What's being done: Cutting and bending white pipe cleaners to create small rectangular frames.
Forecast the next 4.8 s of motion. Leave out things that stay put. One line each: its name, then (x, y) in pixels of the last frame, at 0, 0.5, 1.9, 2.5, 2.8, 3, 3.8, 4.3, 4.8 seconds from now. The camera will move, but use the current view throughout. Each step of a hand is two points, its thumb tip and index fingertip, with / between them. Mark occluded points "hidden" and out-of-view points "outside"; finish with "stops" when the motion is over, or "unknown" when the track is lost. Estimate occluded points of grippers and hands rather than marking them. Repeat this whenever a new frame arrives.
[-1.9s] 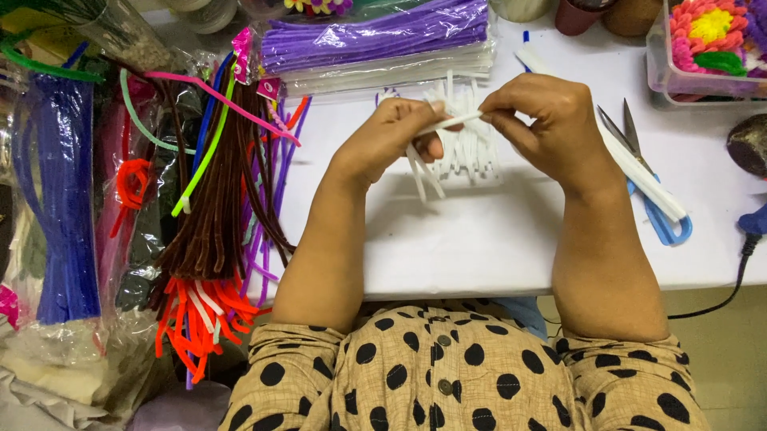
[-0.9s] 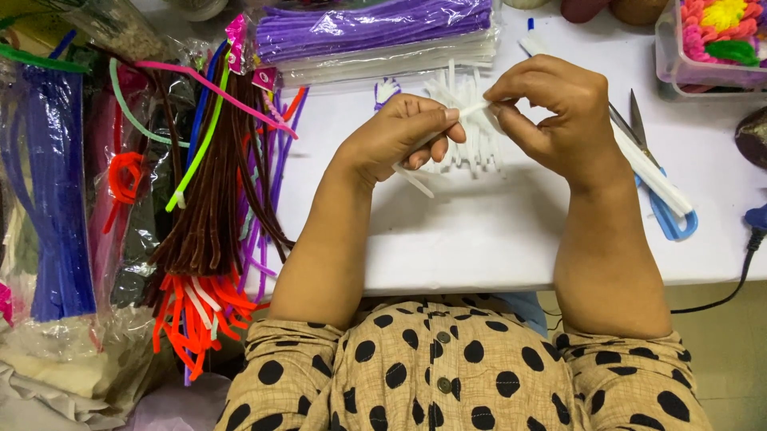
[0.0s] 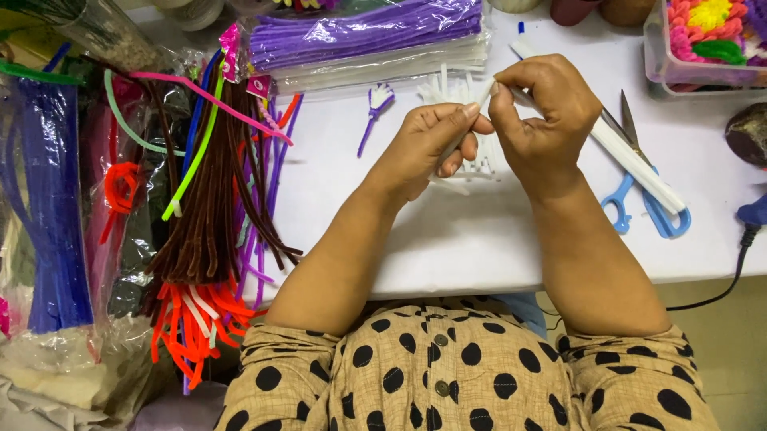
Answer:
white pipe cleaner: (465, 122) (439, 103) (406, 94) (421, 107) (447, 131) (467, 199) (488, 256) stops
white pipe cleaner: (470, 115) (441, 98) (407, 89) (424, 97) (479, 80) (498, 52) (531, 44) (555, 19) (563, 11)
white pipe cleaner: hidden hidden (587, 23) (548, 76) (608, 49) (613, 50) (600, 99) (612, 90) (617, 85)
pile of short white pipe cleaner pieces: (461, 126) (461, 126) (461, 126) (461, 126) (461, 126) (461, 126) (469, 143) (533, 139) (525, 79)
left hand: (473, 108)/(488, 129) (444, 90)/(462, 107) (408, 68)/(428, 75) (425, 76)/(447, 89) (456, 104)/(467, 106) (474, 143)/(490, 135) (415, 126)/(493, 101) (520, 151)/(545, 139) (511, 90)/(541, 90)
right hand: (505, 79)/(501, 90) (557, 55)/(554, 47) (597, 36)/(588, 33) (513, 65)/(518, 74) (570, 42)/(567, 58) (570, 52)/(570, 59) (591, 46)/(594, 58) (603, 37)/(598, 52) (608, 34)/(607, 45)

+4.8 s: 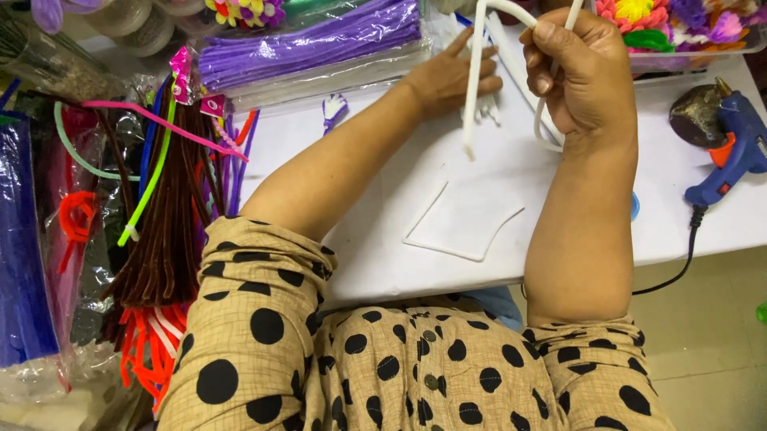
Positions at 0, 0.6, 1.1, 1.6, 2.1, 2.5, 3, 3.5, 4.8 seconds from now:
white pipe cleaner: (451, 253) (443, 254) (372, 172) stops
white pipe cleaner: (491, 6) (487, 2) (442, 49) (398, 59) (382, 82) (378, 76) (308, 39) (361, 78) (354, 92)
white pipe cleaner: (551, 74) (547, 62) (512, 55) (474, 82) (445, 102) (444, 88) (448, 38) (391, 99) (383, 101)
pile of short white pipe cleaner pieces: (473, 74) (450, 54) stops
left hand: (468, 86)/(497, 83) (406, 193)/(416, 194) (384, 58)/(395, 58) (368, 85)/(380, 74) (350, 86)/(364, 76) (349, 82)/(372, 88) (333, 85)/(338, 69) (398, 114)/(394, 110) (365, 99)/(366, 72)
right hand: (536, 25)/(538, 35) (524, 24)/(521, 37) (475, 56)/(476, 64) (442, 65)/(451, 85) (418, 88)/(411, 92) (423, 78)/(421, 81) (458, 59)/(443, 57) (399, 103)/(396, 90) (400, 96)/(383, 95)

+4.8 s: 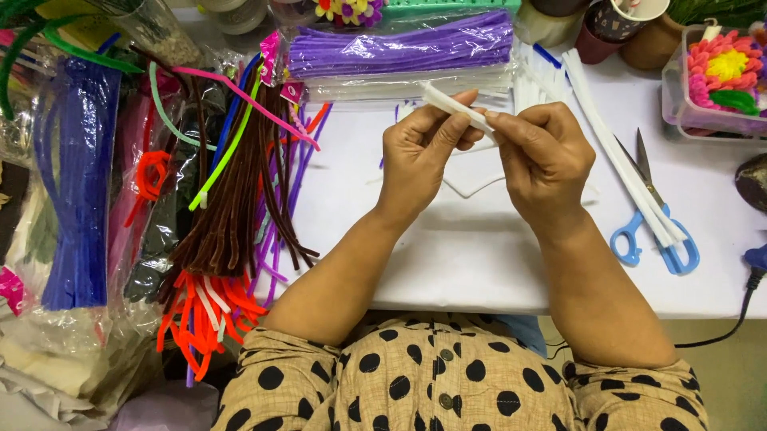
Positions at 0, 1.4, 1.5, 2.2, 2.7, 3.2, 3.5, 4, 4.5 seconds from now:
white pipe cleaner: (453, 108) (439, 107) (439, 107) (444, 110) (450, 112) (463, 122) (487, 145) (471, 140) (481, 121)
white pipe cleaner: (482, 121) (480, 129) (481, 130) (484, 131) (489, 128) (530, 137) (504, 144) (484, 125) (486, 114)
left hand: (464, 116)/(468, 91) (429, 98)/(446, 96) (426, 97)/(444, 95) (430, 100)/(450, 97) (442, 104)/(466, 99) (460, 113)/(472, 100) (489, 139)/(499, 130) (478, 128)/(476, 129) (488, 130)/(486, 116)
right hand: (501, 119)/(486, 115) (493, 135)/(492, 129) (492, 134)/(490, 129) (500, 136)/(496, 140) (510, 130)/(499, 122) (561, 125)/(542, 119) (521, 124)/(518, 121) (505, 118)/(504, 112) (502, 126)/(504, 122)

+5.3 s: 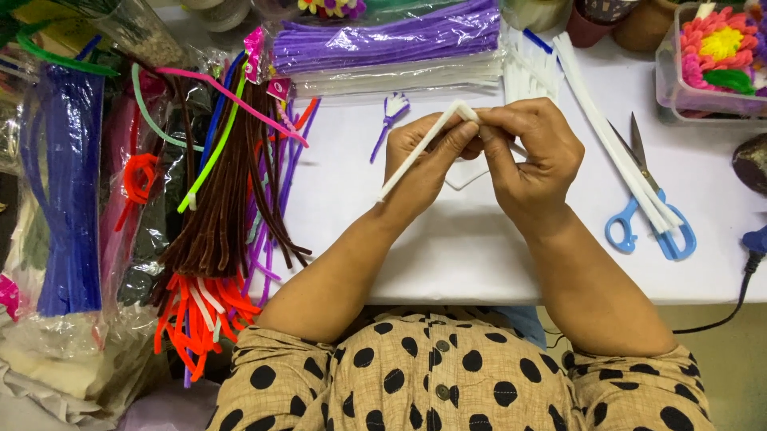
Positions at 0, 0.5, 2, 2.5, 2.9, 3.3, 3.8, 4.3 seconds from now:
white pipe cleaner: (458, 113) (457, 113) (428, 100) (437, 113) (460, 154) (381, 74) (383, 79) (394, 84)
white pipe cleaner: (463, 109) (460, 109) (441, 101) (455, 116) (444, 93) (471, 148) (444, 155) (444, 155)
left hand: (473, 123)/(480, 116) (477, 121)/(483, 115) (405, 90)/(416, 85) (432, 116)/(446, 109) (473, 146)/(478, 131) (381, 79)/(386, 64) (360, 71)/(373, 59) (373, 74)/(386, 64)
right hand: (485, 114)/(476, 112) (486, 119)/(472, 117) (484, 122)/(481, 115) (497, 126)/(481, 121) (506, 118)/(493, 114) (507, 117)/(499, 113) (593, 102)/(595, 96) (619, 97)/(622, 93)

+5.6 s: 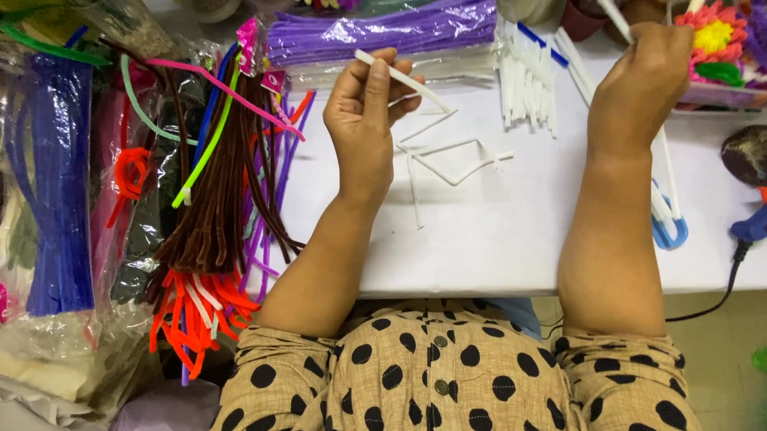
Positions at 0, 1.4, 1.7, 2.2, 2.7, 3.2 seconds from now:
white pipe cleaner: (401, 78) (425, 84) (431, 93) (415, 95) (421, 97) (422, 127)
white pipe cleaner: (659, 126) (448, 100) (467, 115) (458, 120) (462, 119) (465, 112)
left hand: (380, 66)/(394, 57) (426, 85)/(430, 68) (416, 81)/(426, 68) (394, 81)/(407, 75) (401, 87)/(414, 82) (434, 127)/(442, 120)
right hand: (642, 50)/(631, 38) (492, 117)/(450, 87) (484, 117)/(460, 91) (470, 121)/(467, 114) (474, 122)/(467, 120) (470, 116)/(469, 114)

